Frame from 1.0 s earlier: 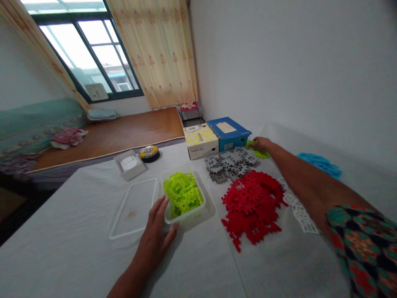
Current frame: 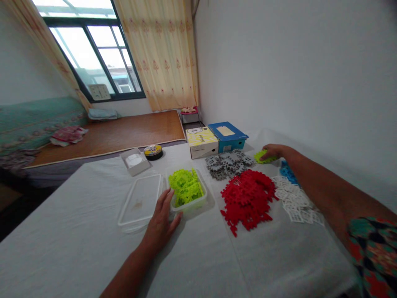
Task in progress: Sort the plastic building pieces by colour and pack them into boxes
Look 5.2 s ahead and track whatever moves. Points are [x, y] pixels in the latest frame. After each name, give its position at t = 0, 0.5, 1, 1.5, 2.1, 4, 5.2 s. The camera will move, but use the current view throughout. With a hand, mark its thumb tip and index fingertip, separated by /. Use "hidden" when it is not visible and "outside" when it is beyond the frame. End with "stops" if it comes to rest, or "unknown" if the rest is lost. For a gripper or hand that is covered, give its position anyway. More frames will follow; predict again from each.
clear plastic container: [187, 192] [187, 192] [187, 192] [187, 192] [187, 192] [186, 193] [248, 148]
clear plastic lid: [141, 200] [141, 200] [141, 200] [147, 198] [144, 200] [183, 185] [250, 138]
handful of lime green pieces: [265, 156] [200, 169] [185, 179] hidden hidden hidden hidden
left hand: [179, 211]/[175, 190] [181, 214]/[176, 192] [182, 215]/[183, 197] [139, 204]/[138, 189] [127, 205]/[123, 189] [179, 210]/[175, 193] [172, 210]/[171, 193]
right hand: [260, 161]/[264, 156] [202, 179]/[196, 167] [191, 180]/[185, 175] [192, 181]/[180, 179] [159, 228]/[148, 217] [201, 189]/[206, 193] [274, 150]/[267, 149]

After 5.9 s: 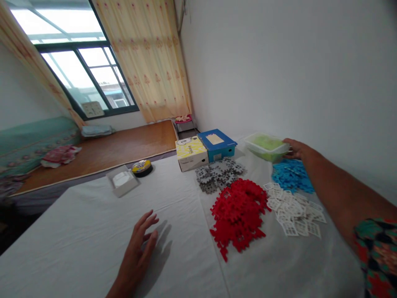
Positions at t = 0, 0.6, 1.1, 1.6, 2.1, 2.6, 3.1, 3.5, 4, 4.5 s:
shallow white cardboard box: [123, 182] [123, 182] [124, 185] [131, 206] [171, 240] [170, 253] [173, 246] [184, 240] stops
white moulded box insert: [122, 179] [122, 179] [122, 181] [129, 203] [170, 235] [167, 230] [126, 246] stops
left hand: [156, 234]/[158, 218] [157, 237]/[161, 222] [115, 201]/[118, 190] [129, 220]/[135, 215] [165, 263]/[174, 241] [160, 257]/[167, 225] [120, 262]/[128, 233] [158, 232]/[156, 214] [169, 233]/[169, 215] [168, 234]/[170, 219]
right hand: [283, 141]/[282, 147] [247, 156]/[243, 152] [227, 240]/[213, 239] [221, 264]/[207, 266] [207, 279]/[190, 271] [200, 279]/[183, 275] [200, 264]/[186, 260] [234, 223]/[224, 211] [276, 179]/[283, 162] unknown

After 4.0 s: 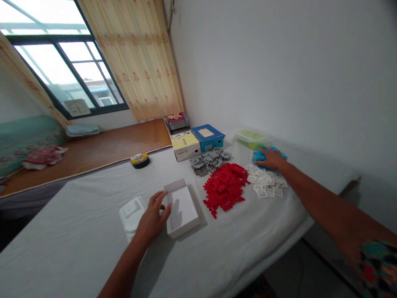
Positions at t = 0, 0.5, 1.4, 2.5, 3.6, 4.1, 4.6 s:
handful of blue pieces: hidden hidden [269, 145] [179, 200] [179, 205] stops

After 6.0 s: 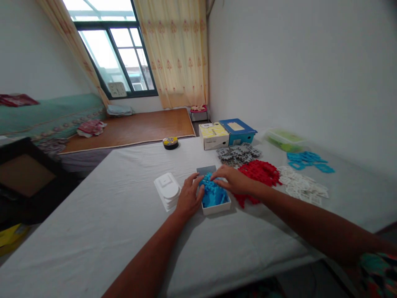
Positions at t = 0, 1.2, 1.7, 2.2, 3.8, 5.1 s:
handful of blue pieces: hidden [310, 155] hidden hidden [298, 146] [211, 180]
right hand: [215, 181]/[210, 180] [311, 151]/[314, 150] unknown

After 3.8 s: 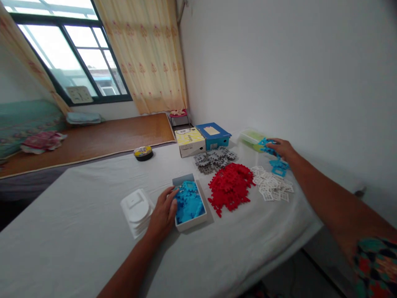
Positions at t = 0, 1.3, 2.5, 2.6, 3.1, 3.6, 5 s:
handful of blue pieces: [267, 147] [186, 193] [189, 196] stops
right hand: [266, 144]/[266, 140] [189, 193]/[184, 192] [200, 196]/[194, 192] [199, 199]/[193, 195] [265, 161]/[267, 153] [273, 167]/[269, 157] unknown

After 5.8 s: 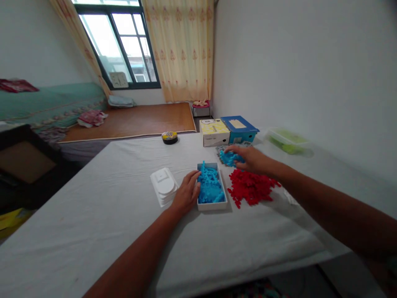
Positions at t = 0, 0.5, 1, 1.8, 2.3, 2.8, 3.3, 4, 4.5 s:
white moulded box insert: [164, 185] [164, 185] [164, 185] [164, 185] [164, 185] [169, 186] [174, 172] [211, 181] [214, 182]
handful of blue pieces: [230, 157] [201, 175] [197, 184] hidden hidden hidden hidden hidden hidden
left hand: [199, 184]/[202, 173] [200, 185]/[204, 174] [201, 186]/[208, 181] [202, 188]/[209, 186] [198, 185]/[204, 181] [177, 181]/[175, 178] [182, 181]/[183, 174] [213, 192]/[219, 182] [219, 190]/[223, 182]
right hand: [237, 162]/[226, 152] [216, 175]/[207, 166] [213, 182]/[209, 182] [209, 164]/[205, 167] [209, 166]/[205, 166] [223, 170]/[216, 167] [241, 183]/[234, 178] [241, 187]/[235, 184] [240, 189]/[233, 185]

